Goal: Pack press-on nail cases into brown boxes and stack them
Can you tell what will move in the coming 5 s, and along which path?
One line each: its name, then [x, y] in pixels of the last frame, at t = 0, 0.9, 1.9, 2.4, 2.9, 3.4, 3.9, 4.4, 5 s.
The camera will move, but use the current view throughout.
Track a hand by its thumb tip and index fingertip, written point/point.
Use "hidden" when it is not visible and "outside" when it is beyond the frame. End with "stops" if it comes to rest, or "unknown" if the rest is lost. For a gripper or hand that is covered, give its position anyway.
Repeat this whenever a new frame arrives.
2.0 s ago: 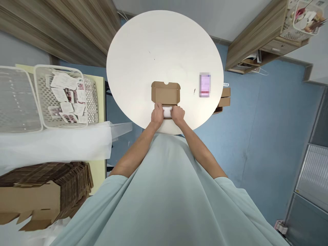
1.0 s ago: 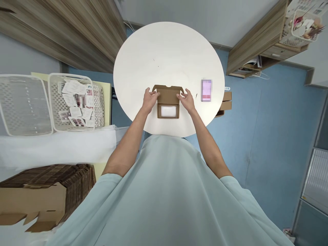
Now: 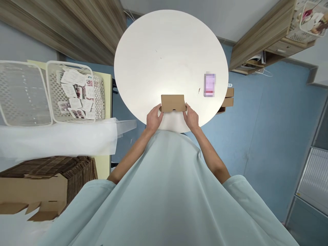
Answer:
brown cardboard mailer box: [173, 103] [172, 107] [173, 107] [174, 110] [173, 110] [174, 113] [175, 127] [186, 138] [208, 147]
left hand: [163, 111]/[162, 104] [163, 116]/[164, 110] [163, 110]/[162, 108] [164, 110]/[162, 105] [164, 110]/[163, 107] [163, 114]/[162, 110] [169, 130]/[165, 129] [176, 142]/[172, 139] [199, 154]/[193, 146]
right hand: [184, 110]/[184, 104] [184, 117]/[180, 114] [183, 110]/[181, 111] [185, 110]/[184, 106] [185, 109]/[183, 107] [184, 112]/[183, 109] [182, 131]/[185, 131] [194, 149]/[196, 145] [218, 160]/[217, 154]

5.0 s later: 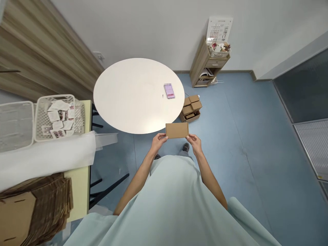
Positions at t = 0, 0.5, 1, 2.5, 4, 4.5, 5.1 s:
brown cardboard mailer box: [177, 130] [205, 124] [206, 113] [188, 107] stops
left hand: [169, 136]/[166, 135] [201, 128]/[194, 128] [203, 117]/[197, 118] [185, 111]/[184, 111] [202, 99]/[202, 99] [217, 83]/[214, 86] [211, 94]/[207, 96]
right hand: [187, 136]/[188, 135] [215, 129]/[214, 129] [216, 115]/[215, 117] [195, 109]/[192, 109] [205, 100]/[203, 101] [216, 82]/[212, 86] [212, 90]/[206, 92]

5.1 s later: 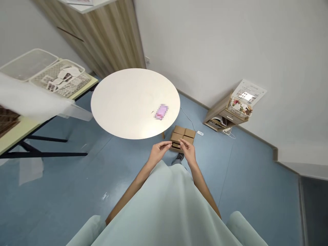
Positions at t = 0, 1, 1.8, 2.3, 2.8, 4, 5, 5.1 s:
card of press-on nails: hidden hidden hidden hidden hidden [53, 77] [37, 72] [40, 74]
left hand: [172, 145]/[172, 144] [40, 129]/[53, 127] [35, 87]/[44, 91] [66, 87]/[70, 89] [56, 80]/[61, 83] [35, 64]/[48, 77] [5, 56]/[55, 69] [13, 58]/[57, 69]
right hand: [180, 142]/[179, 139] [64, 123]/[73, 123] [51, 87]/[62, 93] [37, 87]/[52, 95] [37, 86]/[53, 94] [60, 78]/[57, 85] [36, 73]/[52, 86] [40, 73]/[56, 84]

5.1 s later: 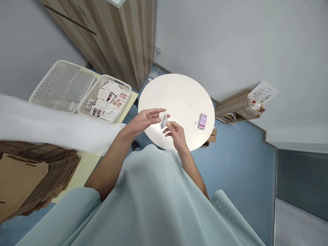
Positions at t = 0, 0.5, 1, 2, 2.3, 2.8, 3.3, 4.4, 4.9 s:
card of press-on nails: [163, 122] [162, 117] [160, 120] [163, 119] [162, 122] [168, 125] [171, 127] [162, 130] [152, 126]
left hand: [164, 119]/[168, 111] [165, 119]/[160, 111] [157, 116]/[156, 109] [164, 121]/[159, 109] [160, 117]/[155, 109] [165, 123]/[163, 118] [168, 129]/[164, 118] [163, 130]/[160, 123] [142, 125]/[143, 120]
right hand: [167, 122]/[165, 125] [162, 123]/[164, 126] [164, 123]/[166, 127] [163, 125]/[164, 129] [165, 124]/[166, 129] [173, 124]/[170, 127] [180, 124]/[178, 121] [166, 130]/[166, 132] [155, 130]/[157, 129]

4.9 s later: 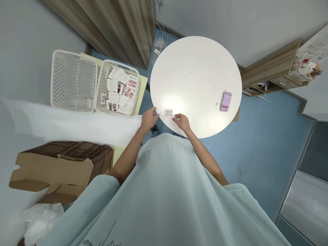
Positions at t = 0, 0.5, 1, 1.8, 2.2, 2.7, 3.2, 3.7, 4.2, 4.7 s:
clear hinged plastic case: hidden hidden hidden hidden [85, 104] [123, 96] [199, 112] [211, 118] [202, 124] [193, 128]
left hand: [159, 114]/[158, 108] [112, 105]/[111, 98] [91, 106]/[89, 100] [98, 91]/[86, 94] [93, 96]/[78, 99] [125, 103]/[113, 97] [196, 120]/[192, 106] [210, 126]/[206, 112] [206, 134]/[204, 117] [192, 135]/[191, 119]
right hand: [173, 118]/[174, 116] [144, 111]/[146, 109] [118, 106]/[120, 104] [126, 111]/[127, 109] [132, 112]/[133, 111] [140, 107]/[144, 104] [208, 115]/[205, 113] [216, 128]/[213, 114] [202, 137]/[201, 119] [198, 137]/[195, 124]

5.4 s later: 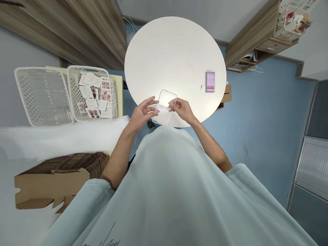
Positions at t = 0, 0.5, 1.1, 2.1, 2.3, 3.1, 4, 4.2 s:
card of press-on nails: [154, 106] [154, 106] [154, 108] [179, 102] [182, 106] [181, 112] [158, 118] [158, 118]
clear hinged plastic case: [165, 108] [140, 111] [120, 115] [174, 103] [179, 102] [181, 105] [157, 110] [158, 110]
left hand: [159, 114]/[156, 97] [138, 116]/[134, 105] [118, 121]/[114, 112] [172, 106]/[169, 96] [176, 105]/[174, 96] [178, 106]/[176, 99] [151, 112]/[152, 105] [152, 111]/[153, 104]
right hand: [167, 102]/[170, 105] [153, 100]/[155, 101] [158, 110]/[156, 104] [183, 100]/[185, 97] [185, 105]/[186, 102] [184, 111]/[182, 108] [159, 89]/[163, 96] [163, 88]/[164, 94]

